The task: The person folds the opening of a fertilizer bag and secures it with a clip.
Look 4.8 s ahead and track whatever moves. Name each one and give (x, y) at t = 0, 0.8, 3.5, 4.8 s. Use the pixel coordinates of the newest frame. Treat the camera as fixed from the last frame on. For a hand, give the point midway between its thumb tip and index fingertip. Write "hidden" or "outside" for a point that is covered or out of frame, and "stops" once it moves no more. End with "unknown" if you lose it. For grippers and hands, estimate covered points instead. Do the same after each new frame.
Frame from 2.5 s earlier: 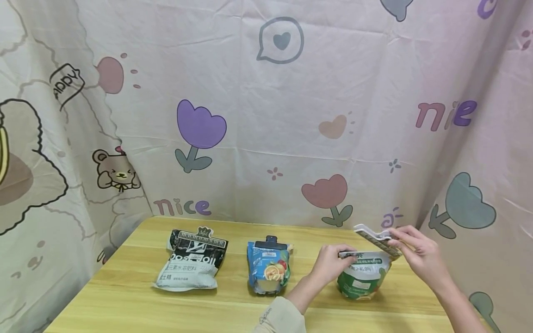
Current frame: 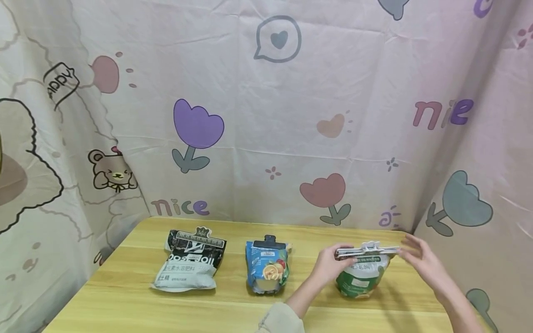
green and white pouch: (362, 275) (361, 272) (359, 269) (353, 269)
silver metal bag clip: (368, 250) (366, 245) (348, 243) (344, 243)
left hand: (352, 257) (348, 278) unknown
right hand: (397, 245) (370, 269) (366, 267) (360, 267)

